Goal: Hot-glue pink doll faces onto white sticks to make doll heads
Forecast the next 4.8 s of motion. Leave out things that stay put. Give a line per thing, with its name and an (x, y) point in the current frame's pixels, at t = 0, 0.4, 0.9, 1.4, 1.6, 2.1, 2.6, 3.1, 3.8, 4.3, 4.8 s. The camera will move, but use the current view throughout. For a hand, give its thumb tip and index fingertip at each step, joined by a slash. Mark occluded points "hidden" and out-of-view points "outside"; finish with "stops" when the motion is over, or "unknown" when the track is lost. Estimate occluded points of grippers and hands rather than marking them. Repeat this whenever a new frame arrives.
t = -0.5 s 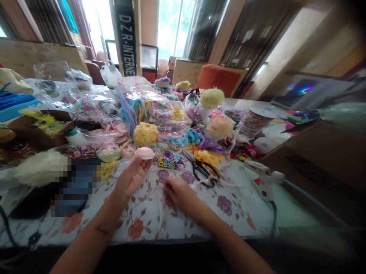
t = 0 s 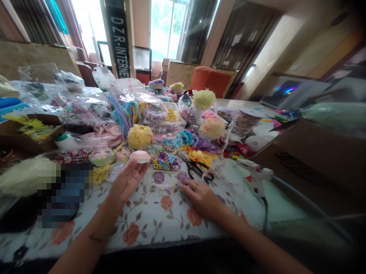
pink doll face: (140, 157) (139, 156) (139, 156) (153, 150) (152, 155) (154, 158) stops
white yarn strand with pastel tufts: (178, 186) (172, 190) (182, 183) (178, 181) (177, 182) (191, 183) (194, 183) stops
left hand: (135, 160)/(139, 152) (135, 159)/(137, 150) (135, 158)/(137, 151) (150, 151)/(148, 145) (151, 155)/(147, 149) (153, 160)/(148, 152) (155, 161)/(149, 152) (156, 161)/(151, 152) (158, 163)/(151, 152) (157, 163)/(150, 152) (155, 161)/(151, 152)
right hand: (189, 191)/(181, 190) (170, 194)/(166, 191) (165, 160)/(166, 165) (172, 155)/(174, 160) (168, 158)/(170, 163) (163, 162)/(164, 166) (163, 163)/(165, 167) (163, 163)/(165, 167) (162, 165)/(164, 169) (161, 165)/(162, 168) (163, 166)/(164, 164)

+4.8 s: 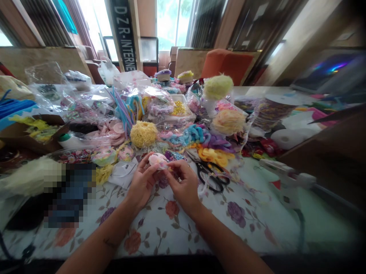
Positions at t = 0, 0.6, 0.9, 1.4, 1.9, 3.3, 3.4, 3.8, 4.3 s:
left hand: (157, 163)/(153, 152) (157, 163)/(156, 154) (157, 162)/(154, 154) (158, 164)/(154, 153) (157, 163)/(159, 158) (159, 165)/(156, 156) stops
right hand: (167, 169)/(167, 167) (167, 170)/(168, 168) (168, 170)/(169, 167) (166, 171)/(167, 168) (165, 182)/(158, 175) (166, 169)/(168, 165) (166, 170)/(168, 166) (164, 171)/(166, 167) (162, 170)/(167, 163)

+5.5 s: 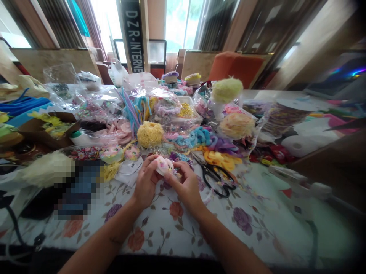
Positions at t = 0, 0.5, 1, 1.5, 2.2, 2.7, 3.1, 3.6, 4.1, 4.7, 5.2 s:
pink doll face: (164, 166) (165, 166) (166, 163) (164, 163) (150, 153) (155, 155) (156, 156) (158, 158) (157, 156) (160, 159) (163, 161)
white hot glue gun: (302, 190) (302, 190) (302, 190) (302, 190) (302, 190) (302, 190) (302, 190) (307, 190) (281, 207) (190, 199) (189, 198)
white yarn strand with pastel tufts: (208, 197) (208, 197) (209, 196) (209, 196) (212, 198) (194, 197) (178, 203) (183, 203) (184, 203) (166, 198) (166, 199)
left hand: (156, 159)/(158, 156) (157, 160)/(160, 156) (165, 165)/(163, 152) (160, 162)/(159, 152) (149, 154)/(148, 154) (152, 155)/(156, 153) (150, 162)/(153, 162) (152, 163)/(156, 162) (151, 161)/(154, 162) (154, 161)/(155, 166) (157, 163)/(157, 167)
right hand: (166, 173)/(168, 165) (166, 171)/(169, 166) (168, 168)/(170, 165) (169, 169)/(169, 164) (166, 173)/(169, 176) (160, 190)/(153, 192) (203, 198)/(199, 188) (292, 197)/(295, 198) (254, 206)/(243, 204) (175, 206)/(174, 204) (175, 204)/(173, 210)

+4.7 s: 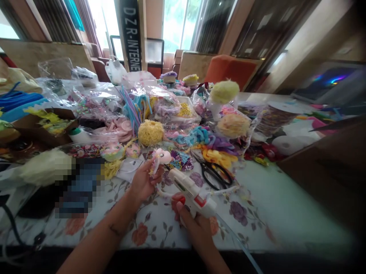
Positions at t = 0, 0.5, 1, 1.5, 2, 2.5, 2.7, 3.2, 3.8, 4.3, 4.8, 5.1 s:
white hot glue gun: (192, 195) (191, 194) (191, 193) (193, 193) (193, 193) (194, 193) (195, 193) (196, 193) (198, 192) stops
right hand: (178, 202)/(176, 200) (178, 200)/(175, 206) (178, 199)/(176, 210) (179, 199)/(177, 206) (180, 198)/(178, 210) (180, 198)/(177, 207) (181, 198)/(177, 208) stops

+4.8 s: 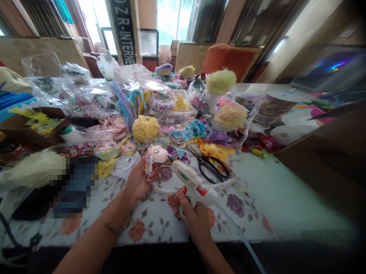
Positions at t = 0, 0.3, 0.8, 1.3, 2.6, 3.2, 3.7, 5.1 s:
pink doll face: (158, 154) (158, 154) (158, 154) (158, 154) (157, 155) (156, 153) (149, 147) (159, 154)
white hot glue gun: (194, 186) (193, 186) (193, 187) (194, 187) (310, 187) (287, 173) stops
white yarn strand with pastel tufts: (168, 191) (168, 192) (168, 192) (168, 191) (179, 194) (182, 191) (189, 193) (201, 193)
left hand: (153, 156)/(157, 159) (152, 155)/(157, 159) (152, 155)/(157, 158) (152, 155)/(158, 158) (152, 159)/(158, 152) (150, 155)/(158, 148) (146, 149)/(151, 144) (156, 155)/(156, 148)
right hand: (179, 190)/(178, 205) (179, 191)/(175, 204) (178, 191)/(175, 204) (179, 191)/(176, 206) (280, 188)/(279, 197) (284, 193)/(282, 191) (145, 173)/(152, 167) (167, 161)/(171, 169)

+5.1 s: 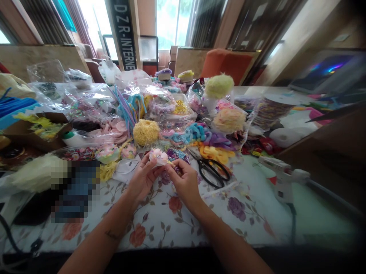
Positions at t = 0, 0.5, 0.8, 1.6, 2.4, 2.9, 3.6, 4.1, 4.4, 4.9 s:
left hand: (156, 158)/(156, 152) (156, 157)/(156, 153) (153, 156)/(161, 157) (153, 156)/(162, 157) (158, 159)/(161, 158) (157, 159)/(159, 159) (155, 158)/(160, 156) (157, 158)/(162, 155) (159, 161)/(161, 156) (157, 160)/(158, 160)

